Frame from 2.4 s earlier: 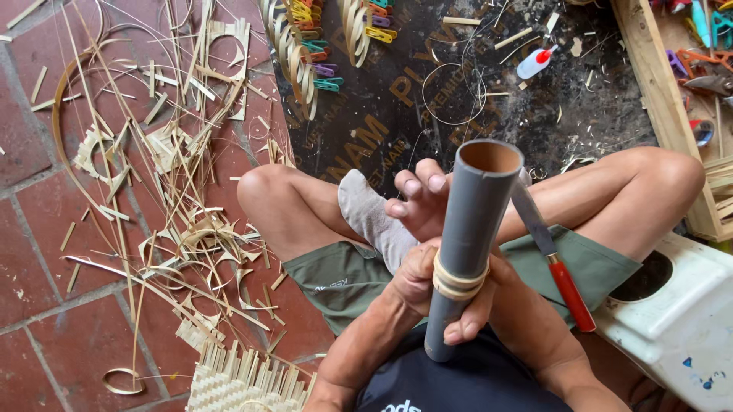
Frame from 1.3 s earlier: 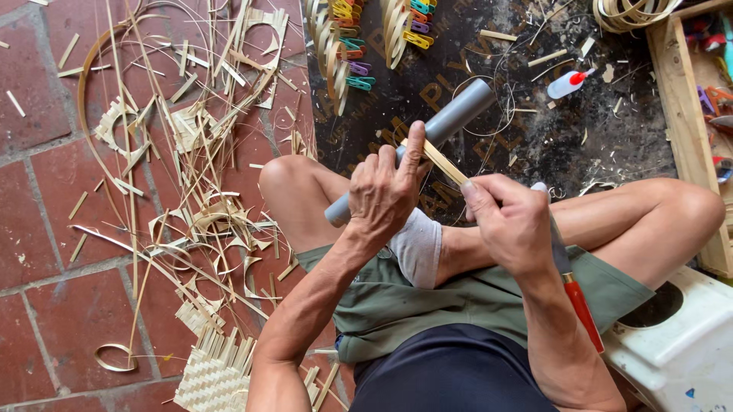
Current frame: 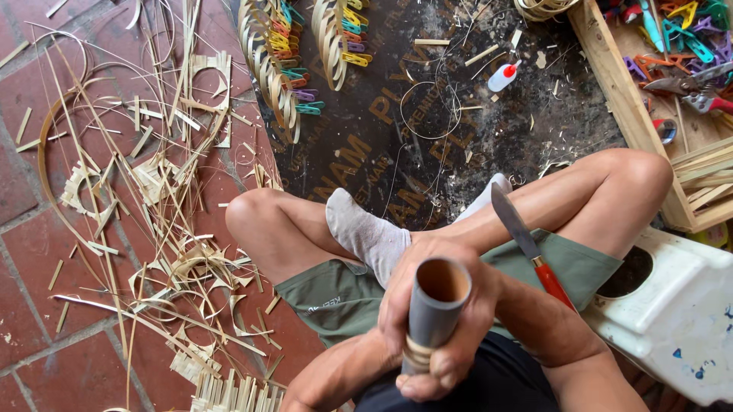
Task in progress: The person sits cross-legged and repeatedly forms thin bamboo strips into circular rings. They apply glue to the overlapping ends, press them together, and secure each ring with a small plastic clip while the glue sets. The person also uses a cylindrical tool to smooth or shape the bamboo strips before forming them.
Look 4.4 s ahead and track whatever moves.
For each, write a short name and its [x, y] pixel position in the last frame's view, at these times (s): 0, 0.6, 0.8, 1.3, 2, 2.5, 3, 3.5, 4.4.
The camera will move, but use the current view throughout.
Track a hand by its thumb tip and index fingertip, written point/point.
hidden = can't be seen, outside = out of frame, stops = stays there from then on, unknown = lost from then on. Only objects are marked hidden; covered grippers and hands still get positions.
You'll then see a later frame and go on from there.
grey plastic pipe: [428, 323] [426, 248] [405, 209] [376, 237] [245, 262] stops
curled bamboo strip: [418, 353] [428, 253] [411, 197] [425, 113] [429, 128] [437, 152] [441, 198] [460, 208] [450, 254]
curled bamboo strip: [418, 357] [428, 257] [411, 194] [428, 107] [423, 119] stops
thin curved bamboo strip: [418, 348] [428, 250] [410, 192] [430, 103] [424, 115] [424, 121] stops
red-handled knife: [535, 257] [535, 257] [535, 257] [535, 257] [535, 257] [521, 237] [508, 219] [515, 297] [516, 300]
left hand: [438, 289]/[481, 322] [424, 259]/[451, 271] [390, 210]/[408, 226] [373, 239]/[375, 257] [252, 250]/[237, 253] [265, 244]/[254, 233] [416, 218]/[426, 216] [447, 247]/[450, 246] [438, 270]/[440, 269]
right hand: [441, 377]/[394, 325] [425, 224]/[404, 184] [461, 176]/[438, 127] [424, 176]/[425, 162] [437, 145]/[437, 131] [446, 194]/[447, 179] [500, 222]/[520, 199] [504, 269]/[484, 243] [499, 279]/[480, 221]

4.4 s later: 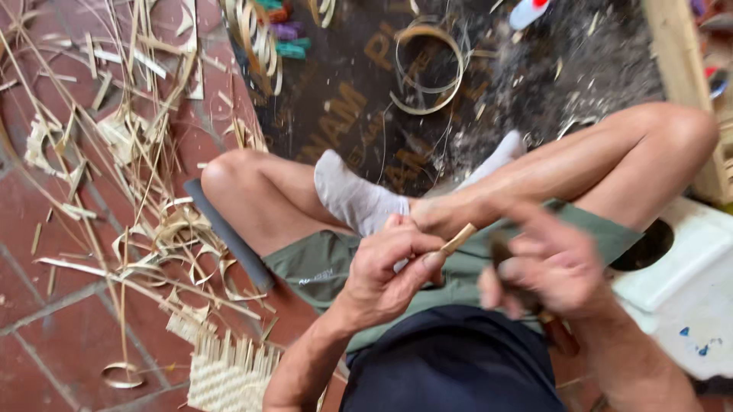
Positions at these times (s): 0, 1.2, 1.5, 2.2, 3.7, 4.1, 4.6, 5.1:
curled bamboo strip: [455, 238] [452, 222] [440, 216] [452, 261] [392, 233] [404, 250] [413, 253] [406, 204]
red-handled knife: [529, 295] [510, 300] [510, 299] [517, 231] [505, 253] [498, 261] [568, 228] [565, 218]
left hand: [440, 256]/[442, 255] [457, 283]/[450, 273] [457, 289]/[452, 281] [390, 280]/[425, 277] [409, 233]/[416, 233] [417, 239]/[428, 221] [397, 219]/[403, 199] [349, 193]/[326, 164]
right hand: [510, 265]/[492, 197] [482, 273]/[460, 269] [488, 272]/[470, 258] [476, 195]/[533, 125] [470, 205]/[452, 173] [451, 223]/[432, 202] [537, 174]/[543, 142] [450, 179]/[456, 151]

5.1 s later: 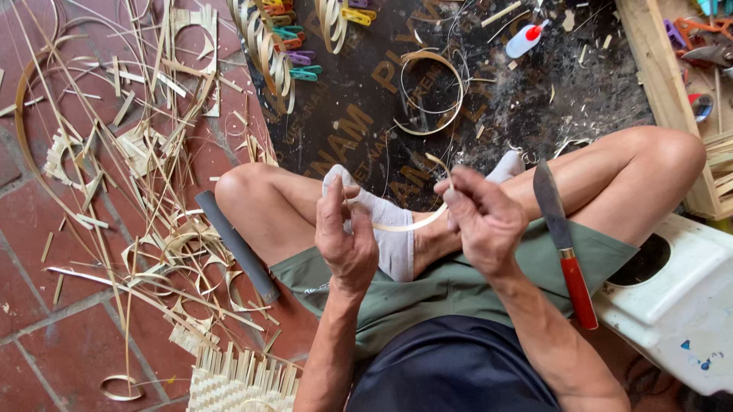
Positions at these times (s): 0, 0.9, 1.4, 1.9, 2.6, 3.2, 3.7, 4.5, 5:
curled bamboo strip: [410, 217] [398, 226] [401, 229] [403, 226] [410, 223] [410, 222] [399, 231] [394, 222] [387, 216]
left hand: [356, 207]/[336, 179] [385, 239]/[389, 231] [391, 242]/[389, 227] [389, 243]/[385, 218] [403, 249]/[392, 226] [409, 250]/[398, 237] [419, 271]/[410, 260] [400, 258]/[395, 250] [396, 251]/[387, 246]
right hand: [452, 195]/[458, 169] [421, 230]/[409, 218] [418, 235]/[405, 225] [423, 217]/[425, 208] [427, 236]/[436, 215] [432, 234]/[438, 211] [428, 246]/[426, 215] [410, 252]/[399, 210] [405, 245]/[390, 204]

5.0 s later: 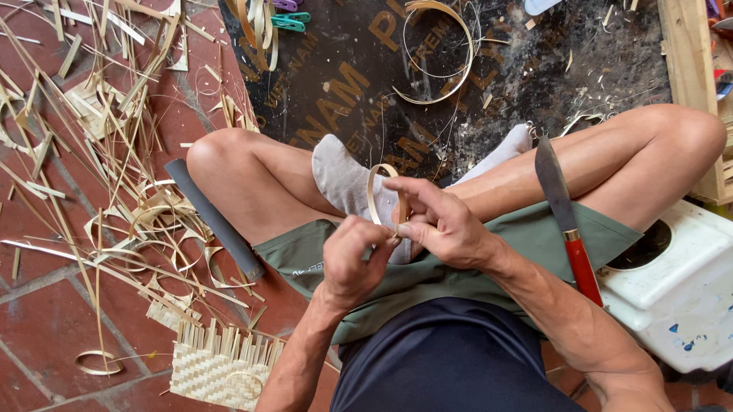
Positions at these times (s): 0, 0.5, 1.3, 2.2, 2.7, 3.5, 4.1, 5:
curled bamboo strip: [386, 199] [386, 187] [370, 181] [370, 173] [392, 148] [403, 155] [411, 158] [411, 153]
glue bottle with red cap: [542, 3] [542, 3] [542, 3] [550, 1] [480, 173] [472, 180] [479, 180] [571, 64]
left hand: [395, 238]/[387, 234] [395, 228]/[389, 202] [382, 218]/[376, 189] [384, 206]/[374, 172] [411, 191]/[398, 149] [419, 200]/[418, 156] [426, 201]/[426, 160] [418, 192]/[415, 156]
right hand: [404, 230]/[389, 185] [403, 211]/[401, 134] [387, 205]/[390, 202] [543, 12]/outside [485, 188]/[494, 139] [508, 196]/[484, 146] [514, 201]/[484, 147] [559, 103]/[567, 45]

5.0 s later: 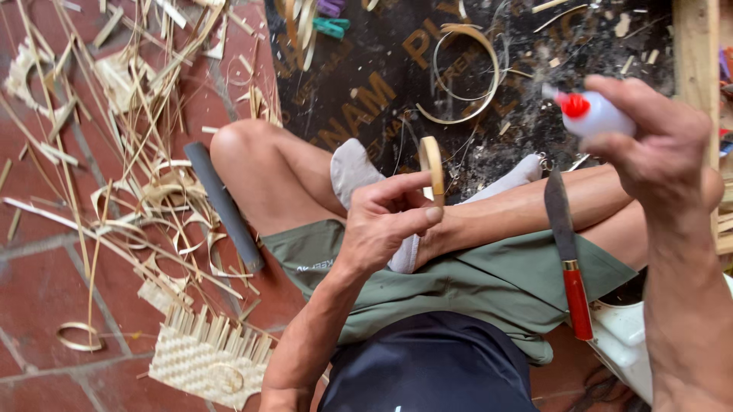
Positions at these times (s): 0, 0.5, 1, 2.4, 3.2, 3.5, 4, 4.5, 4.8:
curled bamboo strip: [432, 174] [416, 158] [426, 138] [488, 187] [476, 280] [482, 285] [466, 264] [450, 257] [441, 230]
glue bottle with red cap: [593, 114] [569, 57] [572, 44] stops
yellow plastic clip: hidden hidden hidden [511, 218] [487, 227] [481, 225] [453, 205] [441, 193] [440, 184]
left hand: [434, 211]/[435, 177] [416, 189]/[414, 153] [430, 165]/[426, 131] [476, 233]/[494, 199] [492, 260]/[498, 227] [485, 258]/[485, 235] [443, 246]/[459, 217] [435, 241]/[446, 204] [434, 192]/[426, 175]
right hand: [575, 147]/[588, 95] [549, 69]/[569, 49] unknown

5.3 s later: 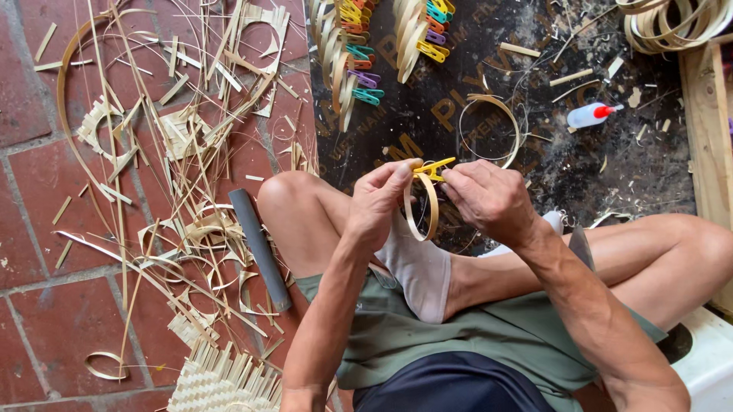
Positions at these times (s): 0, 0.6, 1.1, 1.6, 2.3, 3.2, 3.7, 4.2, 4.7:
curled bamboo strip: [420, 206] [413, 76] [409, 76] [409, 76] [409, 76] [409, 76] hidden hidden hidden
curled bamboo strip: [490, 133] [490, 133] [490, 133] [504, 138] [506, 134] [502, 265] [445, 294] stops
thin curved bamboo strip: [491, 130] [491, 130] [491, 130] [509, 133] [498, 127] [456, 192] stops
yellow plastic clip: [433, 169] [433, 70] [435, 71] [435, 71] [435, 71] [435, 71] hidden hidden hidden
left hand: [406, 168]/[419, 162] [378, 163]/[379, 149] [381, 168]/[381, 153] [381, 163]/[382, 150] [413, 175]/[412, 161] [420, 218]/[439, 206] [422, 302]/[428, 293] [428, 307]/[432, 301] [432, 312]/[426, 303]
right hand: [446, 187]/[447, 174] [441, 70]/[436, 72] [476, 130]/[476, 128] [467, 182]/[470, 172] [479, 176]/[487, 172] [584, 246]/[576, 241] [471, 297]/[462, 291] [458, 300]/[453, 293] [470, 311]/[477, 297]

